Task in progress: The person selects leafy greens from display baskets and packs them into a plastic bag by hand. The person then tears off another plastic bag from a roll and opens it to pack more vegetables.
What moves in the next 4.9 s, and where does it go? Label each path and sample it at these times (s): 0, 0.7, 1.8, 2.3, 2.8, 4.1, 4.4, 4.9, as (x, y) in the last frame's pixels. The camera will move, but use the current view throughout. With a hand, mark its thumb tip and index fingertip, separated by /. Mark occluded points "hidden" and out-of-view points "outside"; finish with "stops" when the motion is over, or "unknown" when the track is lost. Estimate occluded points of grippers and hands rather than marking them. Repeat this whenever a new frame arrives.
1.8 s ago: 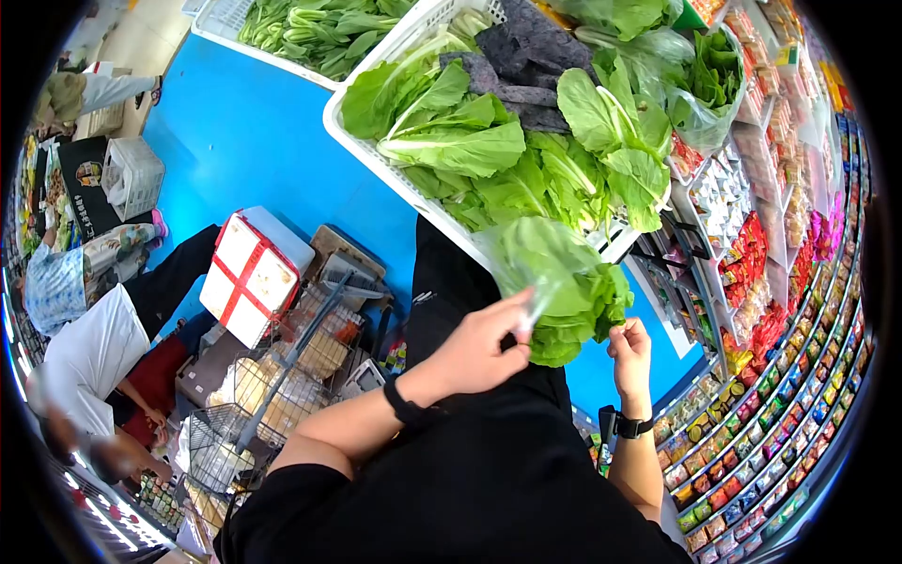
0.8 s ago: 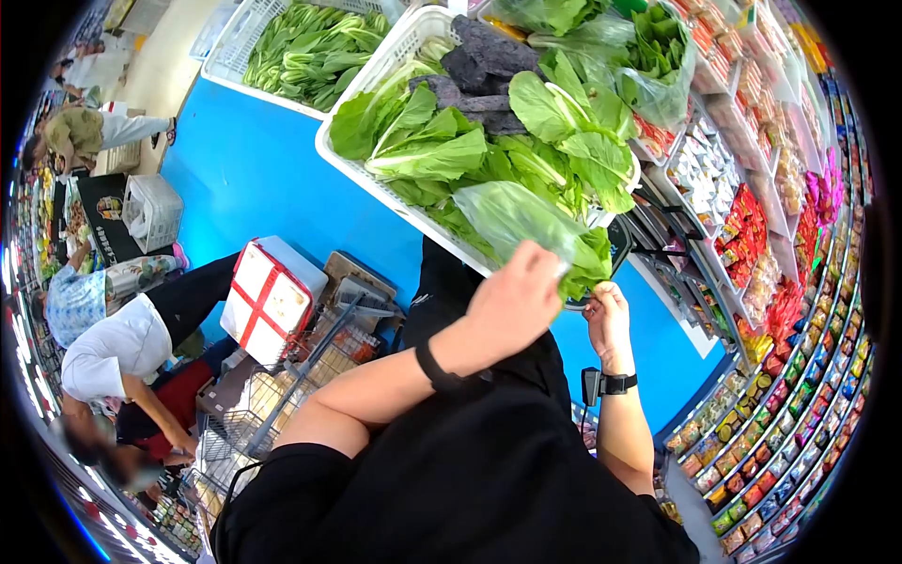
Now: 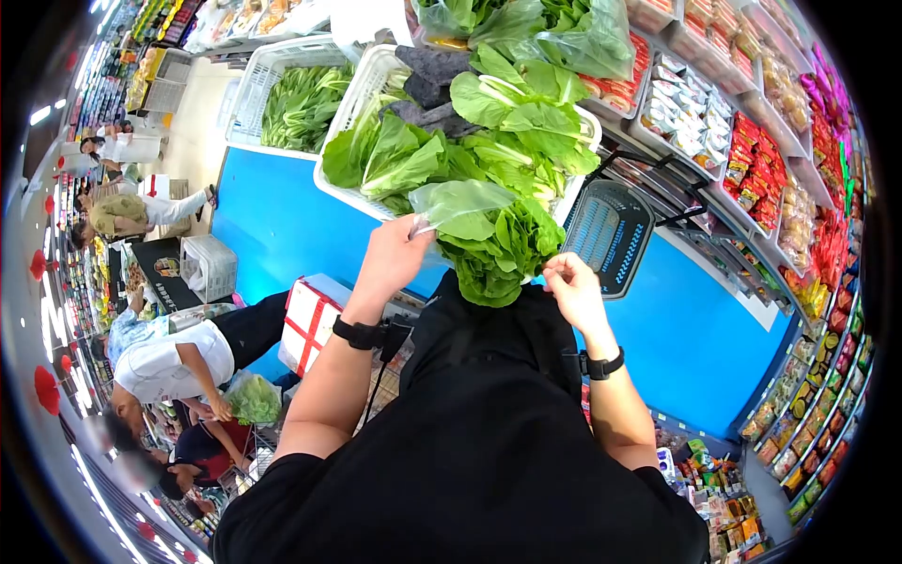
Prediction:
clear plastic bag of leafy greens: (486, 237) (478, 227) (483, 225) (459, 229) (459, 245) stops
left hand: (428, 234)/(423, 232) (424, 204)/(420, 203) (414, 219)/(415, 218) (387, 222)/(387, 216) (366, 156)/(365, 156) (378, 100)/(378, 92) (374, 113)/(375, 104) (352, 104)/(348, 92)
right hand: (547, 268)/(548, 267) (467, 260)/(464, 243) (445, 264)/(441, 247) (416, 165)/(414, 150) (454, 172)/(456, 161) (503, 205)/(506, 196) (494, 203)/(497, 192) (496, 202)/(498, 190)

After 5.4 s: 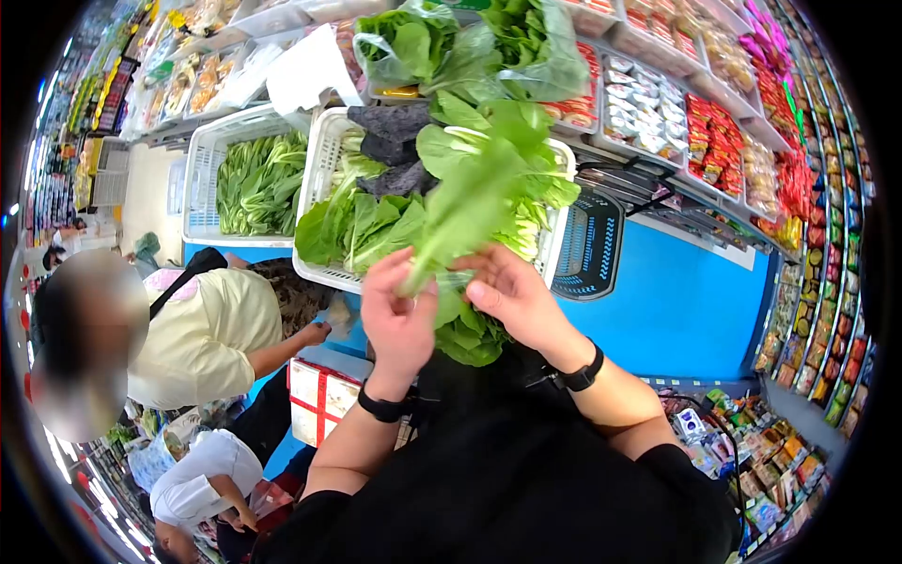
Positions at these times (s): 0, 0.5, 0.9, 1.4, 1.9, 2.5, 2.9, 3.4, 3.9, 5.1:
clear plastic bag of leafy greens: (462, 321) (462, 321) (462, 321) (462, 321) (462, 321) (462, 321) (454, 298) (484, 294) (469, 302) (465, 314)
head of leafy bok choy: (472, 197) (534, 247) (544, 273) (532, 275) (564, 263) (584, 302) (568, 301) (547, 283) (515, 307) (471, 350)
left hand: (431, 280)/(407, 259) (505, 352)/(489, 321) (506, 367)/(505, 350) (509, 380)/(502, 360) (512, 355)/(502, 344) (519, 388)/(504, 358) (408, 334)/(398, 321) (478, 337)/(480, 327) (445, 349)/(437, 340) (419, 364)/(431, 353)
right hand: (465, 285)/(458, 259) (539, 324)/(536, 278) (550, 354)/(547, 305) (540, 350)/(531, 296) (532, 333)/(517, 303) (602, 343)/(540, 299) (556, 349)/(544, 297) (532, 326)/(537, 292) (508, 346)/(509, 322) (497, 370)/(490, 361)

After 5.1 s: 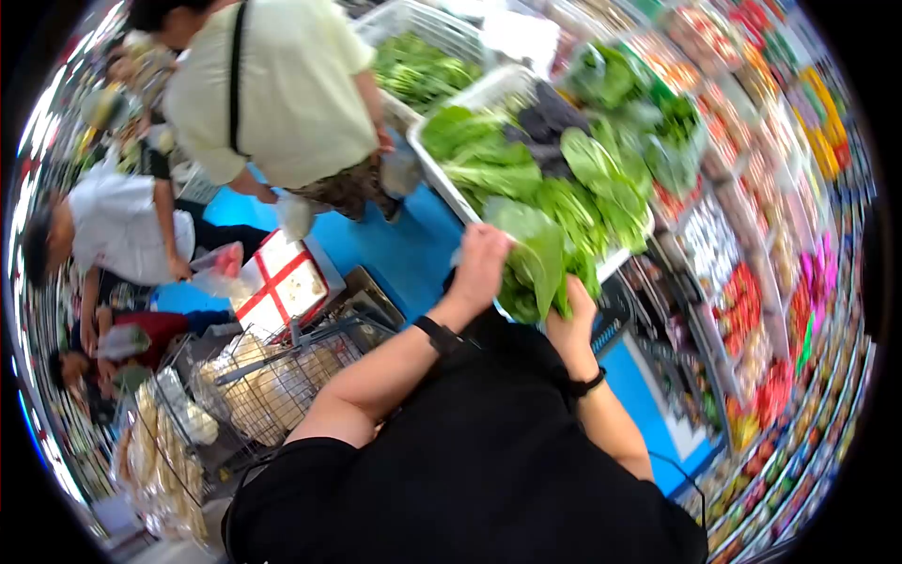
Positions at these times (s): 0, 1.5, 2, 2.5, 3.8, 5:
clear plastic bag of leafy greens: (526, 257) (562, 242) (563, 247) (566, 247) (558, 197) (488, 38)
left hand: (500, 238)/(509, 243) (555, 254)/(556, 250) (548, 256)/(550, 253) (502, 209)/(521, 219) (528, 168)/(529, 173) (475, 85)/(487, 86)
right hand: (546, 295)/(553, 277) (553, 276)/(563, 251) (524, 251)/(527, 241) (603, 300)/(604, 301) (604, 256)/(609, 258) (597, 59)/(599, 64)

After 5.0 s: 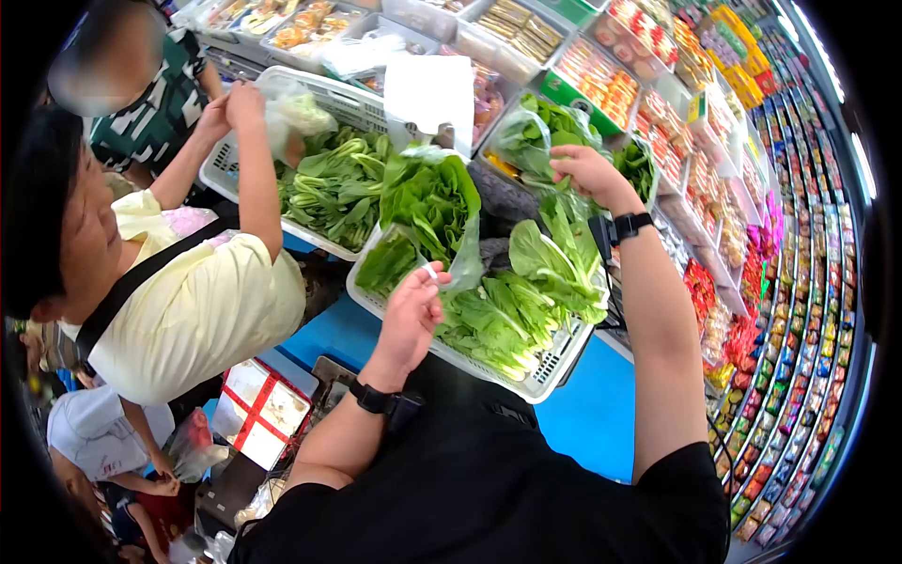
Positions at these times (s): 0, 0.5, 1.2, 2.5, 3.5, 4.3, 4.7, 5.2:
clear plastic bag of leafy greens: (433, 214) (426, 237) (421, 267) (472, 194) (525, 174) (619, 282) (691, 262) (652, 204)
left hand: (430, 283)/(439, 262) (464, 310)/(466, 276) (461, 329)/(464, 289) (470, 181)/(462, 173) (534, 153)/(523, 143) (684, 320)/(681, 315) (728, 264)/(726, 254) (678, 204)/(678, 194)
right hand: (556, 160)/(552, 152) (452, 162)/(449, 157) (376, 210)/(380, 208) (476, 184)/(463, 185) (583, 295)/(578, 290) (648, 325)/(646, 324) (658, 381)/(657, 382) (648, 400)/(648, 399)

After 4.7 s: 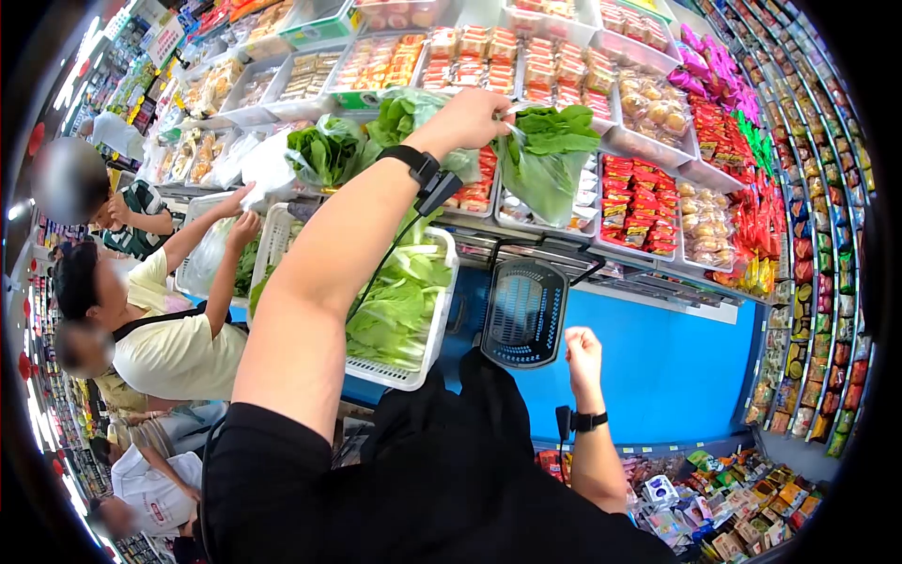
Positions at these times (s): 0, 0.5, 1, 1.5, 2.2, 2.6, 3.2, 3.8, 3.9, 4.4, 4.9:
clear plastic bag of leafy greens: (545, 159) (487, 130) stops
left hand: (508, 127)/(504, 118) (453, 114)/(452, 104) (441, 154)/(440, 125) (384, 387)/(383, 376) (350, 470)/(343, 453) (328, 479)/(328, 469) (348, 488)/(346, 490) (342, 490)/(343, 488) (342, 489)/(344, 485) (336, 494)/(338, 495) (340, 502)/(338, 500)
right hand: (568, 330)/(565, 331) (576, 358)/(575, 357) (545, 331)/(554, 335) (520, 340)/(524, 346) (446, 361)/(451, 362) (376, 378)/(389, 381) (330, 352)/(331, 349) (334, 346)/(334, 340) (333, 348)/(334, 342) (331, 348)/(332, 345) (329, 354)/(332, 351)

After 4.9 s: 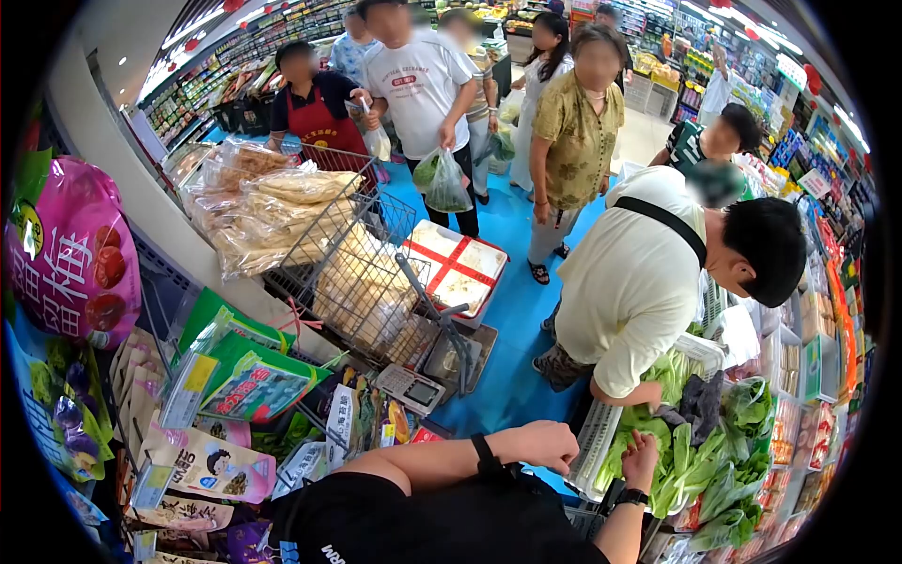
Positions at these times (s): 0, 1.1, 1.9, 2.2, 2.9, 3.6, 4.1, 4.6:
left hand: (561, 467)/(557, 460) (600, 481)/(588, 475) (629, 495)/(623, 492) (626, 485)/(620, 482) unknown
right hand: (645, 432)/(644, 432) (648, 451)/(647, 444) (641, 463)/(637, 472) (630, 452)/(630, 460) (621, 455)/(614, 458) (629, 462)/(627, 471) (634, 482)/(627, 487) (652, 483)/(651, 487)

